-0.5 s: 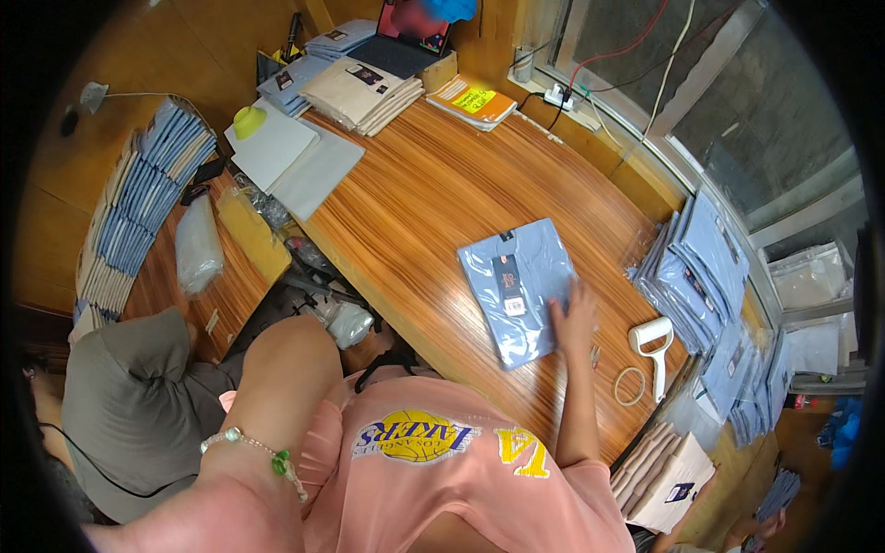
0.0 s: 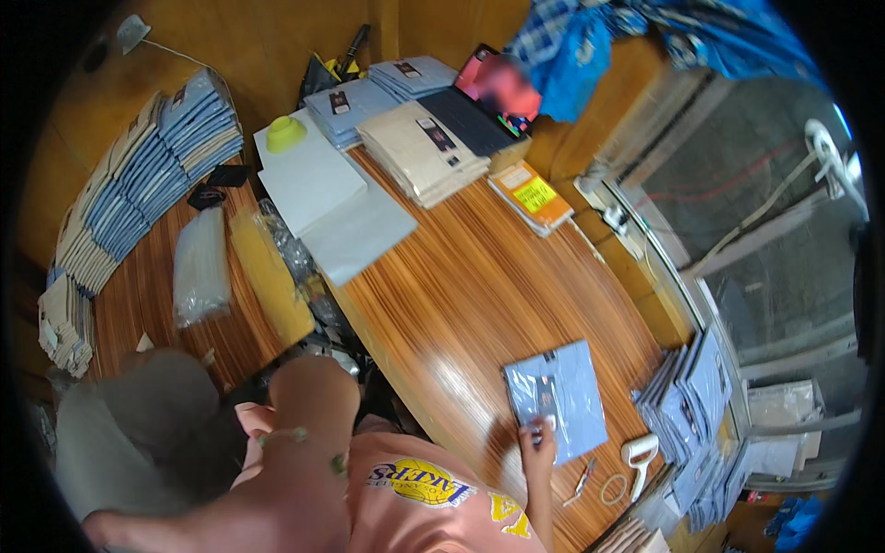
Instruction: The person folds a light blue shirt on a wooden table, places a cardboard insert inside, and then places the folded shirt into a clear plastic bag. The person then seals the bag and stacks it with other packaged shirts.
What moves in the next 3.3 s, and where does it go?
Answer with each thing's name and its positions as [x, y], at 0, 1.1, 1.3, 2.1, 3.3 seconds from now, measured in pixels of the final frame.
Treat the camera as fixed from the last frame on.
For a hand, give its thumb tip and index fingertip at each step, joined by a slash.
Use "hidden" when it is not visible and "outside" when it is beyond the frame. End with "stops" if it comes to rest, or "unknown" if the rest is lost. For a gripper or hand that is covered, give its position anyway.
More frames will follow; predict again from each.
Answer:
packaged light blue shirt: [556, 402] [579, 428] [635, 447] [719, 396] hidden
right hand: [523, 430]/[534, 416] [584, 453]/[584, 442] [650, 491]/[653, 475] [721, 408]/[705, 401] outside

